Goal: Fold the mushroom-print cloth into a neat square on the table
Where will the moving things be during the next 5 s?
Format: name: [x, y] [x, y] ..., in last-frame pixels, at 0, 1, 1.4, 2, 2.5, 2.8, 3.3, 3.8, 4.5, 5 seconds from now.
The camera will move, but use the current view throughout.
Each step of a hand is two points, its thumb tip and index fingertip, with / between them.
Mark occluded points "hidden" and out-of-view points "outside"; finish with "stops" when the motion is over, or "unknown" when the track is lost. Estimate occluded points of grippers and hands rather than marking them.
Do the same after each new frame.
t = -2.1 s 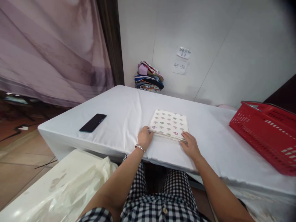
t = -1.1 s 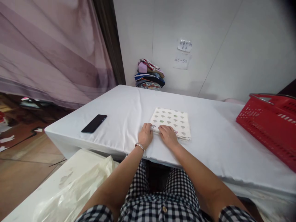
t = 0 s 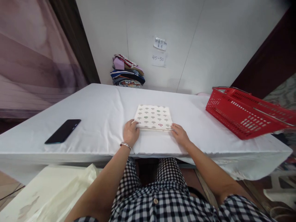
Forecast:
left hand: [137, 128]/[139, 123] [140, 128]/[142, 123] [140, 128]/[142, 123] [140, 128]/[141, 123] [144, 129]/[144, 124] [149, 128]/[150, 125] [150, 127]/[150, 125] [148, 127]/[151, 126] [136, 130]/[145, 125] [134, 129]/[146, 124]
right hand: [173, 131]/[170, 127] [173, 131]/[171, 129] [173, 129]/[171, 128] [173, 127]/[172, 128] [171, 129]/[170, 129] [167, 129]/[165, 128] [167, 125]/[165, 127] [169, 130]/[164, 127] stops

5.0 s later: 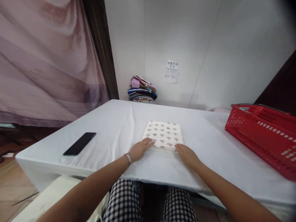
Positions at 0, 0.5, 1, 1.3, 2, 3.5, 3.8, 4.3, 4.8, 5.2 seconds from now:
mushroom-print cloth: [162, 136] [164, 137] [163, 136] [163, 136] [187, 140] [169, 152] stops
left hand: [143, 148]/[155, 143] [144, 148]/[154, 143] [155, 156]/[159, 143] [154, 148]/[159, 139] [165, 126]/[165, 112] [153, 140]/[155, 137] [153, 140]/[155, 137] [153, 140]/[155, 136] [153, 140]/[154, 137] [153, 136]/[152, 139]
right hand: [182, 152]/[174, 147] [184, 151]/[177, 146] [187, 147]/[176, 141] [186, 142]/[175, 136] [200, 110]/[191, 102] [167, 131]/[164, 130] [167, 131]/[163, 131] [167, 130]/[163, 131] [167, 129]/[165, 129] [165, 129]/[164, 128]

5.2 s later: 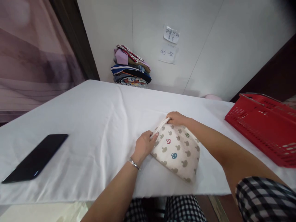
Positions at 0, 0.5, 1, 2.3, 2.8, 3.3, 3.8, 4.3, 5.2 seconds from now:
mushroom-print cloth: [176, 150] [175, 148] [175, 149] [175, 147] [175, 148] [175, 146] [174, 145] [184, 139] [187, 146]
left hand: [156, 135]/[154, 137] [154, 134]/[152, 137] [154, 133]/[153, 133] [154, 134]/[154, 136] [154, 134]/[154, 136] [155, 134]/[154, 136] [153, 134]/[153, 136] [169, 146]/[165, 141] [185, 161]/[180, 157]
right hand: [168, 122]/[166, 121] [168, 119]/[167, 115] [171, 118]/[172, 115] [188, 126]/[190, 131] [168, 132]/[167, 122] [179, 130]/[179, 122] [192, 131]/[193, 129] [179, 127]/[178, 121] [204, 142]/[200, 137]

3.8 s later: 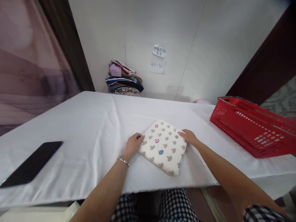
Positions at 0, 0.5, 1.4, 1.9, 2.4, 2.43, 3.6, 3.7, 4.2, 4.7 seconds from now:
mushroom-print cloth: [163, 146] [171, 140] [173, 145] [176, 143] [175, 143] [175, 143] [175, 142] [175, 142] [175, 142] [177, 143]
left hand: [143, 136]/[143, 138] [157, 146]/[154, 142] [170, 158]/[167, 155] [155, 142]/[155, 140] [154, 137]/[156, 138] [154, 137]/[156, 138] [160, 136]/[151, 132] [159, 135]/[150, 132] [158, 133]/[151, 133] [165, 135]/[162, 128]
right hand: [179, 132]/[181, 131] [166, 129]/[165, 124] [187, 141]/[184, 137] [171, 156]/[168, 148] [171, 159]/[167, 152] [171, 161]/[166, 152] [169, 165]/[164, 154] [169, 165]/[164, 153] [169, 174]/[165, 160] [169, 174]/[164, 160]

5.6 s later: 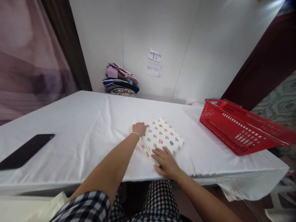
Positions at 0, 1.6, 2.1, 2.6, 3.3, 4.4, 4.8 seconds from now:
mushroom-print cloth: [160, 139] [157, 134] stops
left hand: [147, 126]/[144, 126] [141, 130]/[140, 135] [141, 131]/[140, 136] [142, 131]/[140, 135] [140, 131]/[139, 134] [138, 132]/[140, 130] [138, 132]/[140, 130]
right hand: [158, 165]/[152, 155] [155, 127]/[153, 130] [143, 123]/[145, 123] [144, 124]/[145, 125] [143, 122]/[140, 121] [139, 122]/[138, 119] [141, 125]/[143, 120]

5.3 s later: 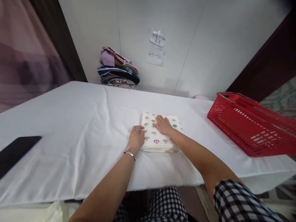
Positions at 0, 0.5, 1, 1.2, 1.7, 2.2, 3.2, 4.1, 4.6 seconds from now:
left hand: [141, 131]/[144, 129] [141, 131]/[144, 129] [141, 131]/[144, 129] [141, 131]/[144, 128] [149, 140]/[150, 136] [141, 144]/[150, 140] [160, 140]/[157, 132] [156, 129]/[154, 123] [146, 126]/[144, 123]
right hand: [154, 124]/[154, 118] [158, 123]/[161, 118] [158, 157]/[156, 143] [173, 151]/[171, 141] [174, 152]/[174, 141] [175, 153]/[174, 142] [176, 153]/[172, 144] [169, 132]/[169, 126] [176, 129]/[177, 124]

